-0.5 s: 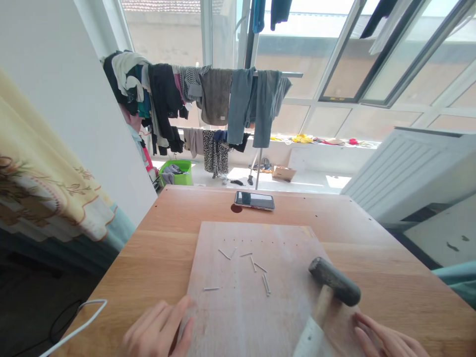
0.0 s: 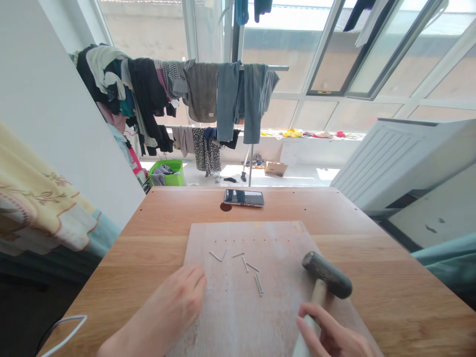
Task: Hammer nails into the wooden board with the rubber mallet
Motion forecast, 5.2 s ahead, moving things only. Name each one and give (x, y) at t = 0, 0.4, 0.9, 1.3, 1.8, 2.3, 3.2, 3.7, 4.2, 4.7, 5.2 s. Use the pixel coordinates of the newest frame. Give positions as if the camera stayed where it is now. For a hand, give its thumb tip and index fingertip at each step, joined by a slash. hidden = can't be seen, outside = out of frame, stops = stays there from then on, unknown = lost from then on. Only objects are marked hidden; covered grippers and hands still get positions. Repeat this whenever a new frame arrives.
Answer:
rubber mallet: (321, 298) (330, 299) (341, 301) (339, 301) (340, 288) (326, 261) (334, 279) (336, 295) (335, 297) (331, 291) (323, 268)
steel nail: (224, 276) (241, 264) (257, 254) (269, 245) (285, 235) (288, 236) stops
steel nail: (253, 267) (253, 267) hidden hidden hidden hidden hidden hidden hidden (278, 234) (278, 234)
left hand: (195, 292)/(200, 301) (241, 267)/(249, 272) (287, 241)/(290, 245) (286, 238)/(290, 244) (290, 238)/(296, 234) (291, 239)/(297, 233) (271, 257)/(274, 255) (263, 255)/(267, 258) (275, 236)/(275, 244) (276, 238)/(287, 231) (275, 238)/(283, 231)

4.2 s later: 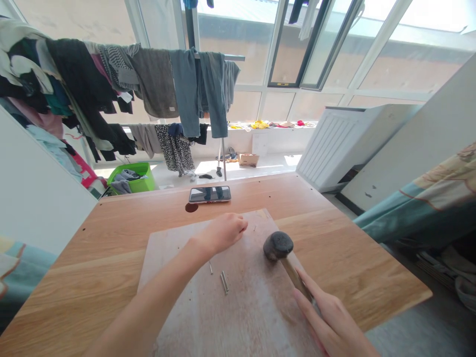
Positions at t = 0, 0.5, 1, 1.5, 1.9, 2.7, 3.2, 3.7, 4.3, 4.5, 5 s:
rubber mallet: (295, 277) (290, 272) (281, 254) (268, 248) (265, 253) (284, 282) (284, 282) (284, 282) (272, 260) (262, 252) (255, 253)
steel nail: (210, 268) (210, 268) (210, 268) (210, 268) (210, 268) hidden hidden (229, 231) stops
left hand: (240, 231)/(241, 239) (241, 232)/(251, 223) (240, 233)/(247, 224) (242, 233)/(245, 229) (240, 233)/(245, 227) (211, 274)/(221, 277) (214, 256)/(216, 261) (225, 234)/(227, 241) (230, 233)/(234, 225) stops
right hand: (294, 289)/(287, 269) (290, 285)/(283, 265) (276, 260)/(271, 247) (265, 252)/(258, 237) (262, 258)/(256, 241) (286, 298)/(281, 275) (287, 297)/(280, 275) (286, 298)/(276, 274) (271, 267)/(263, 252) (259, 257)/(252, 245) (253, 260)/(246, 247)

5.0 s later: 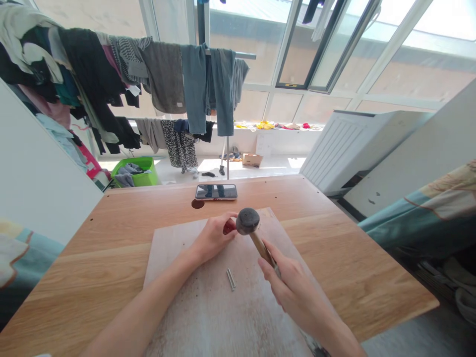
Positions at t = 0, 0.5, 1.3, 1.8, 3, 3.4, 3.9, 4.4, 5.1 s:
rubber mallet: (263, 253) (288, 281) (287, 285) (274, 268) (266, 281) (266, 281) (266, 281) (251, 258) (248, 261)
steel nail: (230, 281) (225, 259) (219, 231) (220, 231) (225, 234) stops
steel nail: hidden (209, 253) hidden hidden hidden (206, 232) (213, 234) stops
left hand: (237, 232)/(241, 224) (232, 287)/(237, 289) (225, 232)/(229, 232) (225, 233)/(226, 233) (204, 256)/(216, 253) (209, 235)/(212, 236) (209, 237)/(214, 237) (213, 236)/(218, 230) (203, 247)/(204, 240)
right hand: (261, 259)/(253, 246) (292, 296)/(284, 274) (295, 302)/(283, 277) (273, 274)/(265, 259) (271, 300)/(262, 274) (270, 299)/(261, 275) (270, 297)/(261, 275) (248, 264)/(241, 251) (247, 271)/(240, 255)

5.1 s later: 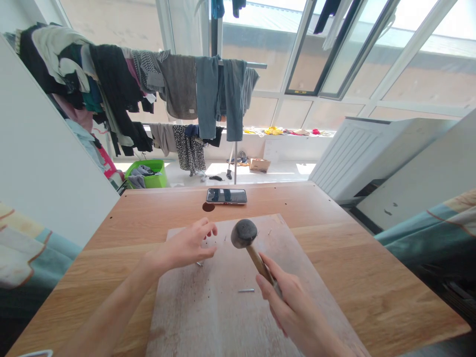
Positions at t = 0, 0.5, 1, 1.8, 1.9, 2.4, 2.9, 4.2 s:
rubber mallet: (260, 265) (271, 284) (271, 285) (244, 258) (240, 259) (239, 262) (238, 260) (284, 288)
left hand: (215, 248)/(216, 241) (204, 248)/(210, 250) (208, 242)/(213, 245) (214, 242)/(218, 237) (213, 242)/(215, 240) (211, 241)/(215, 238) (211, 241)/(211, 242) (265, 309)/(264, 299)
right hand: (259, 274)/(250, 259) (273, 299)/(264, 278) (275, 299)/(264, 279) (240, 266)/(235, 251) (237, 266)/(231, 254) (236, 269)/(228, 260) (236, 269)/(228, 258) (284, 304)/(275, 282)

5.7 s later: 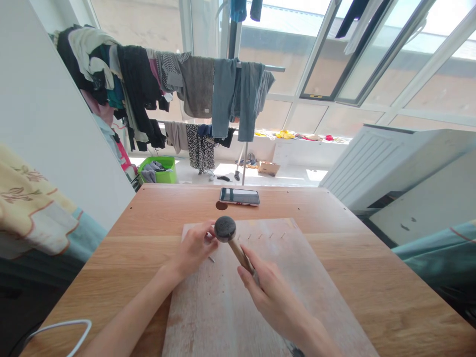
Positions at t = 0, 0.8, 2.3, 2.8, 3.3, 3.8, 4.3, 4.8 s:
rubber mallet: (242, 261) (265, 287) (239, 257) (230, 261) (304, 288) (293, 289) stops
wooden board: (251, 293) (251, 293) (251, 293) (251, 293) (251, 293) (250, 294) (349, 290) (350, 290)
steel nail: (210, 259) hidden (209, 239) (204, 239) (211, 240) stops
left hand: (213, 241)/(219, 237) (202, 261)/(213, 262) (208, 240)/(211, 238) (205, 241)/(209, 236) (211, 241)/(211, 227) (187, 308)/(189, 281) (308, 315)/(301, 292) (326, 318)/(313, 290)
right hand: (240, 266)/(232, 253) (269, 300)/(259, 277) (236, 263)/(228, 253) (229, 272)/(221, 261) (296, 287)/(285, 284) (334, 334)/(321, 306) (420, 303)/(404, 291) (457, 302)/(435, 300)

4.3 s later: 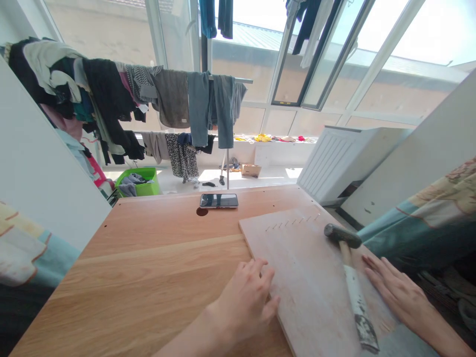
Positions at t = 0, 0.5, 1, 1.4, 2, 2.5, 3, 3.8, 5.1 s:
wooden board: (316, 273) (317, 272) (232, 287) stops
steel nail: (316, 217) (316, 217) (316, 217) (316, 217) (256, 231) hidden hidden hidden hidden
steel nail: (308, 219) (308, 219) (308, 219) (308, 219) (308, 219) (308, 219) (246, 233) hidden hidden
steel nail: (300, 221) (300, 221) (300, 221) (300, 221) (300, 221) (300, 221) (300, 221) (236, 231) hidden
steel nail: (293, 223) (293, 223) (293, 223) (293, 223) (293, 223) (293, 223) (293, 223) (227, 234) hidden
steel nail: (279, 227) (279, 227) (279, 227) (279, 227) (279, 227) (279, 227) (210, 237) hidden hidden
steel nail: (273, 229) (273, 229) (273, 229) (273, 229) (273, 229) (202, 239) hidden hidden hidden
steel nail: (267, 230) (267, 230) (267, 230) (267, 230) (191, 241) hidden hidden hidden hidden
left hand: (279, 300)/(274, 282) (293, 299)/(284, 277) (164, 329)/(173, 306) (187, 251)/(186, 242) (195, 241)/(194, 240) (205, 239)/(203, 239) (212, 237)/(210, 236) (226, 236)/(229, 235) unknown
right hand: (368, 272)/(359, 265) (391, 266)/(379, 268) (329, 299)/(318, 289) (255, 227)/(253, 223) (247, 235)/(244, 230) (248, 232)/(246, 227) (244, 232)/(242, 229) (238, 230)/(237, 234) (278, 268)/(270, 259)

